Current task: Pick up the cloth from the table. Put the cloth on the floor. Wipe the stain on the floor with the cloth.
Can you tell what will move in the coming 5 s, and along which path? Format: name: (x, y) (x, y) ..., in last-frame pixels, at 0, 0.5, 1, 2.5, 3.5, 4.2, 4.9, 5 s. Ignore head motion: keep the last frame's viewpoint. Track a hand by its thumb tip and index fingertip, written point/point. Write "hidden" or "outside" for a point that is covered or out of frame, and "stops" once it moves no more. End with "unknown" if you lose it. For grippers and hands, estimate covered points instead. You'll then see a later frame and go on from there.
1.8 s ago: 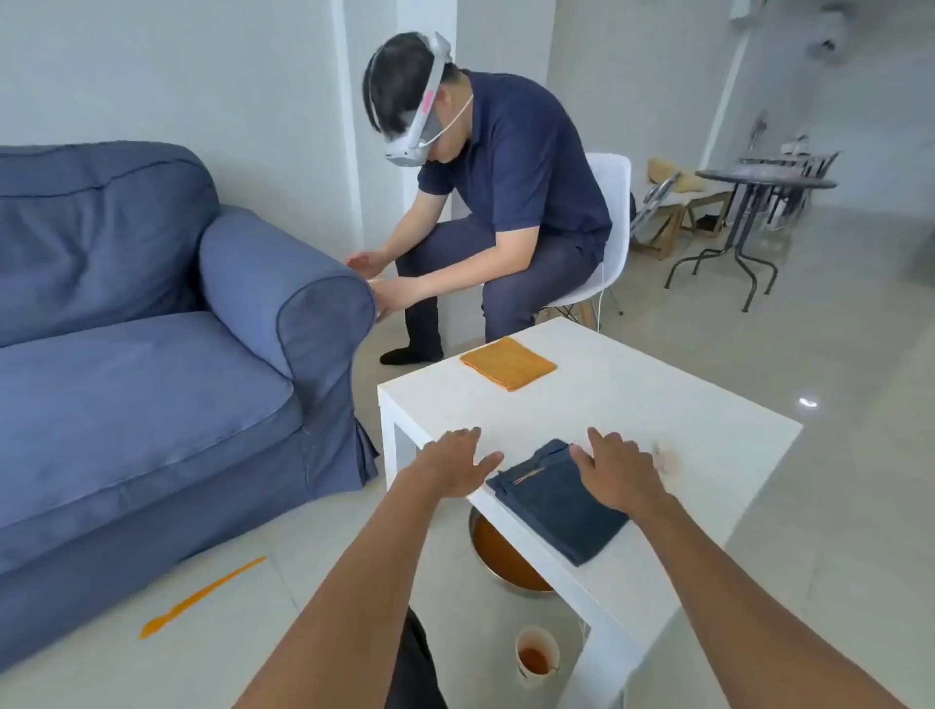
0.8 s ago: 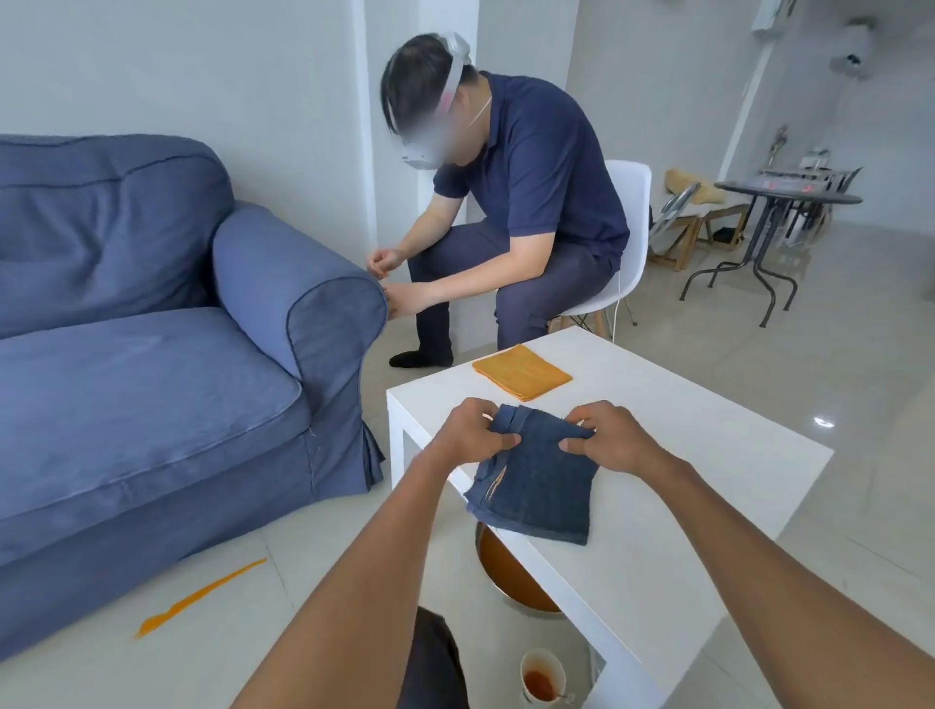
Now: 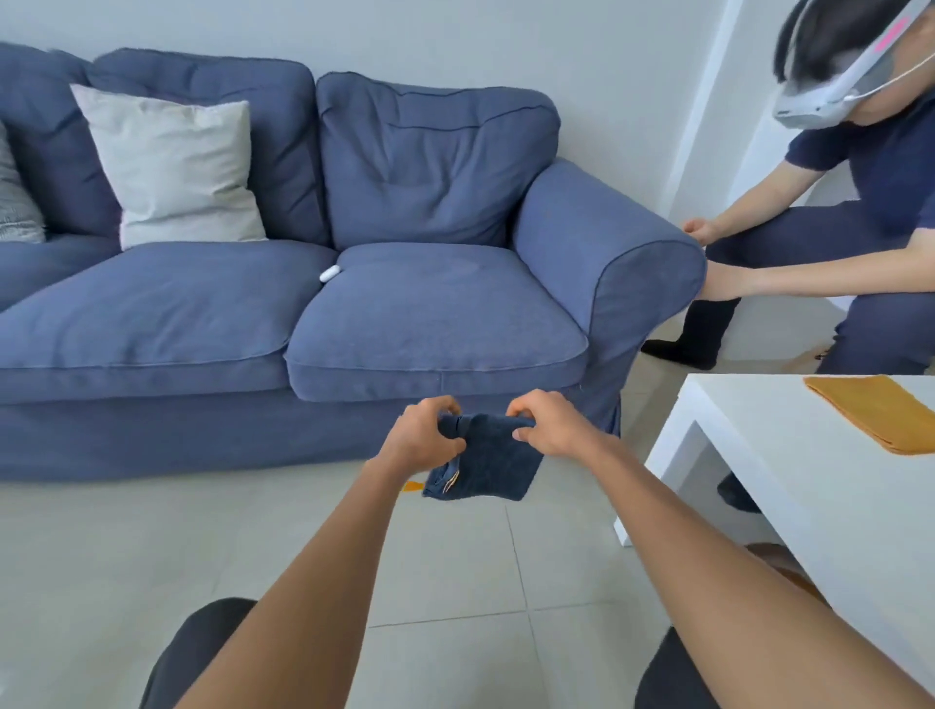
dark blue cloth: (486, 458) (478, 524) (485, 499) (459, 495) (473, 509) (444, 508) (441, 511) (460, 520)
left hand: (459, 443)/(459, 427) (451, 513)/(453, 512) (463, 473)/(462, 470) (388, 507)/(372, 484) (379, 513)/(364, 487) stops
right hand: (516, 436)/(510, 434) (497, 502)/(492, 499) (506, 470)/(500, 467) (430, 491)/(447, 468) (450, 508)/(457, 484) (424, 510)/(427, 486) (420, 511)/(425, 487) (439, 521)/(443, 497)

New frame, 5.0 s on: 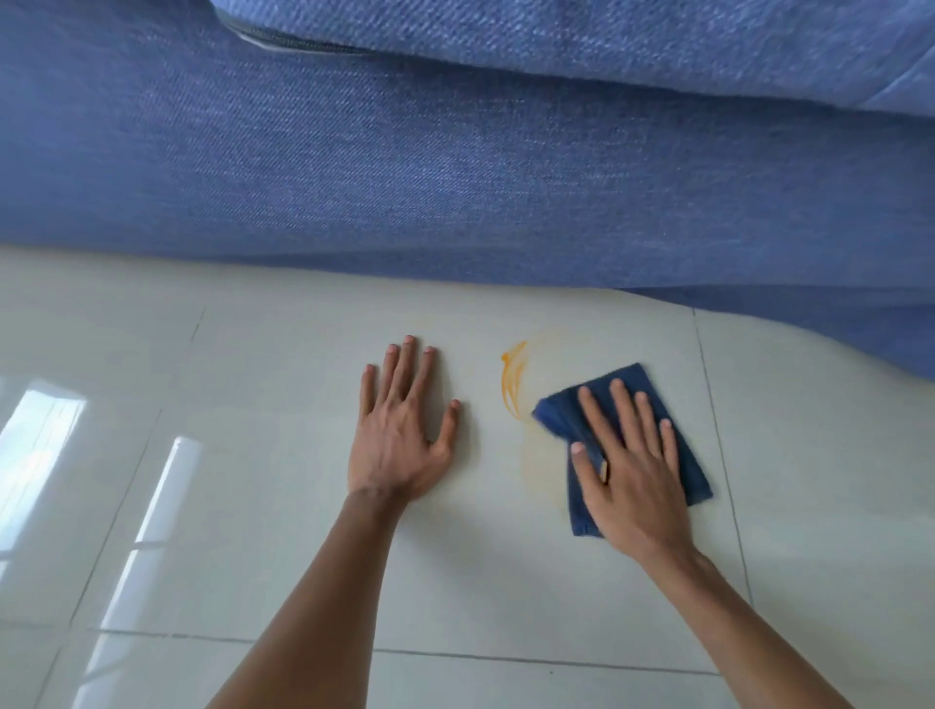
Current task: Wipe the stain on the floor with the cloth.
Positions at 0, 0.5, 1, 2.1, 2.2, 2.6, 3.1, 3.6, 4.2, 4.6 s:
dark blue cloth: (625, 449) (614, 393) (560, 387) (571, 420) (539, 460) (597, 494) (655, 458) (625, 444) (611, 457) (562, 426)
left hand: (452, 402)/(425, 346) (441, 415)/(416, 355) (425, 409)/(414, 354) (411, 412)/(410, 358) (410, 411)/(408, 356) (414, 414)/(411, 357) (434, 412)/(412, 352) (434, 412)/(406, 354) (427, 409)/(401, 350) (423, 408)/(391, 353)
right hand: (584, 447)/(593, 395) (577, 371)/(611, 338) (514, 380)/(536, 334) (525, 406)/(558, 365) (498, 466)/(510, 406) (554, 505)/(558, 442) (611, 447)/(632, 400) (580, 431)/(603, 388) (570, 460)/(587, 409) (520, 431)/(532, 380)

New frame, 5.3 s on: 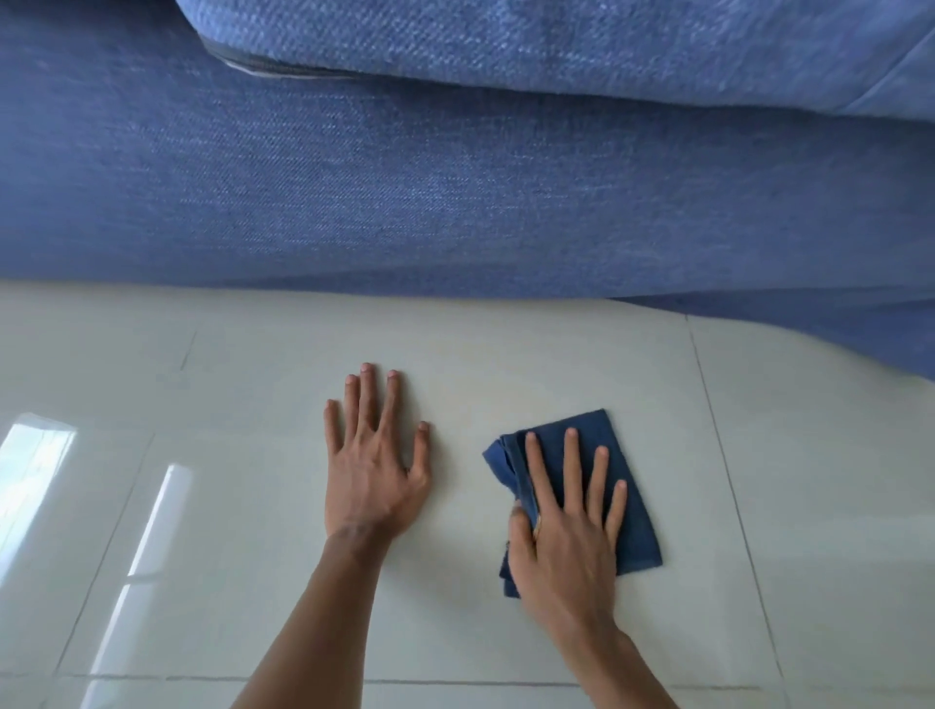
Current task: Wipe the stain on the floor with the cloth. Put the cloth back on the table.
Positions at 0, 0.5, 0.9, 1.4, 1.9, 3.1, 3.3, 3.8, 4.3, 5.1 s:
dark blue cloth: (574, 501) (529, 442) (530, 430) (576, 434) (546, 426) (638, 484) (659, 436) (630, 453) (601, 444) (636, 481)
left hand: (419, 423)/(388, 369) (421, 424)/(389, 369) (422, 427)/(390, 373) (422, 425)/(391, 371) (422, 427)/(392, 374) (425, 427)/(391, 374) (424, 427)/(390, 374) (425, 429)/(392, 376) (425, 430)/(392, 374) (584, 429)/(563, 424)
right hand: (523, 513)/(541, 443) (481, 454)/(483, 392) (486, 437)/(488, 379) (533, 432)/(556, 384) (503, 438)/(504, 379) (587, 478)/(617, 427) (613, 431)/(642, 389) (585, 452)/(602, 396) (545, 439)/(569, 392) (690, 419)/(678, 406)

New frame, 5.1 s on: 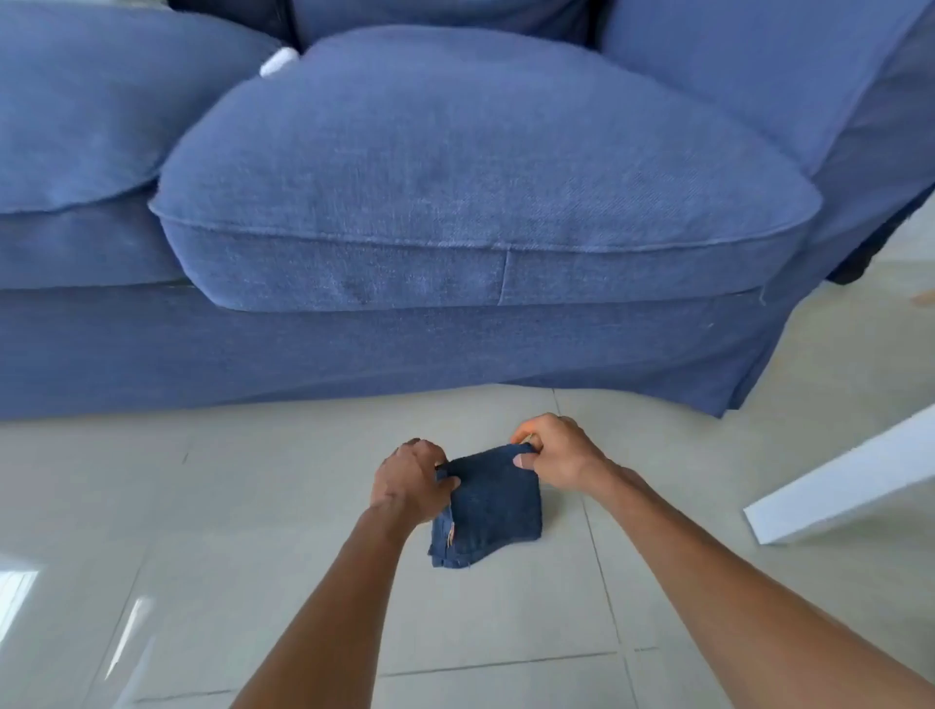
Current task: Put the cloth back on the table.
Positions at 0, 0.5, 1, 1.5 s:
dark blue cloth: (489, 504) (903, 427) hidden hidden
left hand: (452, 473)/(442, 472) (856, 310)/(801, 278) unknown
right hand: (519, 459)/(513, 451) outside unknown

